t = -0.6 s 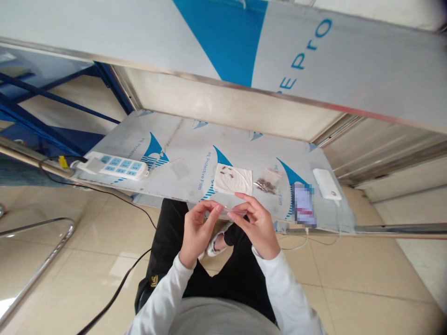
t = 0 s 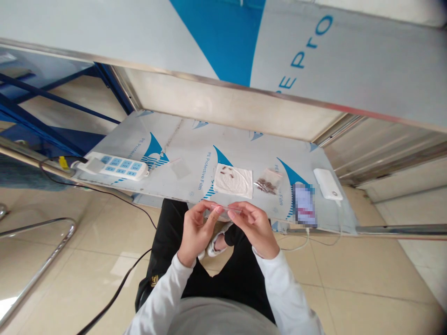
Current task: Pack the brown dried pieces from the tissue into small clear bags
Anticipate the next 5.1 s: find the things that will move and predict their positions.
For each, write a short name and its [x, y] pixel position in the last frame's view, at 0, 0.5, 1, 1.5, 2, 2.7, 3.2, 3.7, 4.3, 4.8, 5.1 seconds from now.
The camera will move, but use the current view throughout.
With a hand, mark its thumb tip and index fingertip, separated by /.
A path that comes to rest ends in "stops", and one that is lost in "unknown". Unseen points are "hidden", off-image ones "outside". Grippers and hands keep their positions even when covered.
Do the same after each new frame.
small clear zip bag: [225, 213] [225, 217] [227, 218] [225, 222] [225, 227] [227, 228] [264, 184] [267, 179] stops
small clear zip bag: [180, 168] [180, 168] [180, 168] [180, 168] [180, 168] [180, 168] [180, 168] [173, 165] [213, 200] [198, 216] [196, 218]
left hand: [221, 210]/[220, 210] [219, 212]/[218, 213] [223, 215]/[223, 214] [227, 218]/[226, 215] [228, 221]/[227, 220] [225, 218]/[224, 222] [197, 189]/[201, 190] [176, 164]/[170, 160] [207, 203]/[208, 197] [205, 223]/[202, 222] [206, 228]/[204, 234]
right hand: [230, 213]/[229, 209] [233, 216]/[231, 213] [235, 216]/[233, 218] [230, 220]/[227, 221] [236, 222]/[235, 223] [231, 218]/[227, 219] [263, 174]/[262, 172] [274, 190]/[283, 181] [221, 199]/[220, 192] [214, 220]/[206, 219] [210, 220]/[201, 217]

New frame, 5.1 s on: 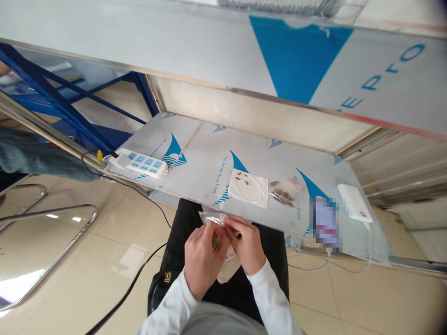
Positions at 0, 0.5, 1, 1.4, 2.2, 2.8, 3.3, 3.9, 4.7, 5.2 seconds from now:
small clear zip bag: [214, 221] [238, 241] [227, 236] [217, 230] [209, 229] [232, 217] [208, 225] [214, 225] [223, 220] [255, 231]
brown dried pieces: [242, 178] [242, 178] [242, 178] [242, 178] [238, 173] [235, 218] hidden hidden hidden hidden
left hand: [223, 234]/[221, 239] [243, 252]/[248, 230] [237, 244]/[225, 230] [228, 236]/[224, 227] [223, 232]/[219, 223] [245, 224]/[240, 215] [221, 226]/[213, 218] [226, 227]/[219, 217] [234, 224]/[227, 213] [254, 246]/[251, 219]
right hand: [226, 225]/[217, 222] [238, 241]/[236, 256] [247, 184]/[246, 183] [245, 175]/[244, 175] [238, 174]/[236, 173] [231, 226]/[227, 217] [241, 175]/[237, 176] [235, 182]/[232, 182] [236, 193]/[234, 189] [253, 243]/[251, 243]

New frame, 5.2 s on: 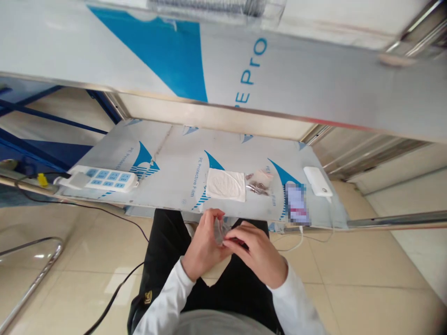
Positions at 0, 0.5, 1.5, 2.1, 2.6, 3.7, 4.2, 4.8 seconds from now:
small clear zip bag: [222, 229] [214, 243] [222, 226] [229, 193] [229, 218] hidden hidden hidden
left hand: [229, 242]/[224, 217] [208, 235]/[208, 228] [222, 216]/[221, 218] [230, 181]/[228, 181] [227, 204]/[230, 205] [208, 210]/[209, 208] [204, 212]/[206, 210] [192, 212]/[196, 210]
right hand: [226, 241]/[225, 241] [224, 243]/[220, 247] [229, 219]/[221, 218] [237, 179]/[229, 185] [236, 201]/[234, 209] unknown

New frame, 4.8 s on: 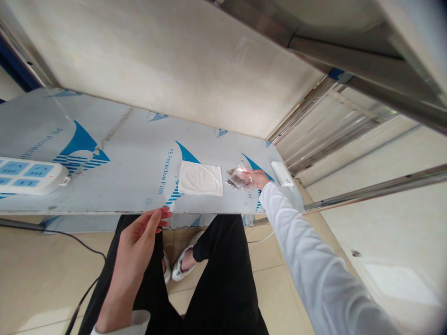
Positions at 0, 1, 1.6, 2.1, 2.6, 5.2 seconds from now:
bunch of filled clear bags: [240, 177] [228, 159] [153, 158] [156, 161] stops
left hand: [163, 210]/[168, 210] [167, 213]/[172, 211] [129, 224]/[142, 221] [160, 227]/[165, 243] [179, 235]/[163, 250] unknown
right hand: [241, 171]/[244, 171] [231, 153]/[233, 149] [141, 174]/[145, 169] [177, 228]/[168, 208] [218, 237]/[216, 238] [210, 202]/[215, 189]

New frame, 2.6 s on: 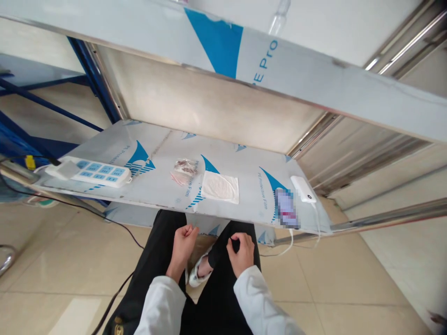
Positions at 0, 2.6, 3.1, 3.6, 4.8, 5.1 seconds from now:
right hand: [232, 239]/[230, 239] [226, 206]/[231, 196] [226, 206]/[229, 195] [226, 206]/[229, 196] [208, 181]/[207, 181] [210, 184]/[207, 191]

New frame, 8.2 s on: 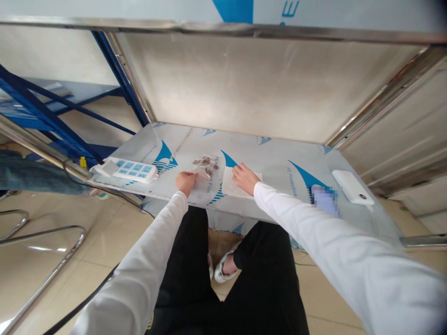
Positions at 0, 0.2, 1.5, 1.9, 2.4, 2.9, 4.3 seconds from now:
small clear zip bag: hidden hidden [286, 181] [282, 178] [256, 172] [260, 171] [287, 177]
small clear zip bag: [200, 175] [200, 175] [234, 173] [221, 170] [214, 168] [209, 172] [240, 185]
left hand: [196, 173]/[192, 175] [198, 173]/[193, 176] [244, 180]/[241, 180] [228, 169]/[222, 173] [217, 165]/[212, 169] [216, 169]/[210, 172] [236, 184]/[233, 188]
right hand: [237, 179]/[231, 183] [240, 178]/[236, 183] [236, 166]/[231, 171] [274, 179]/[293, 178] [255, 175]/[253, 171] [261, 173]/[261, 169] [250, 186]/[246, 190]

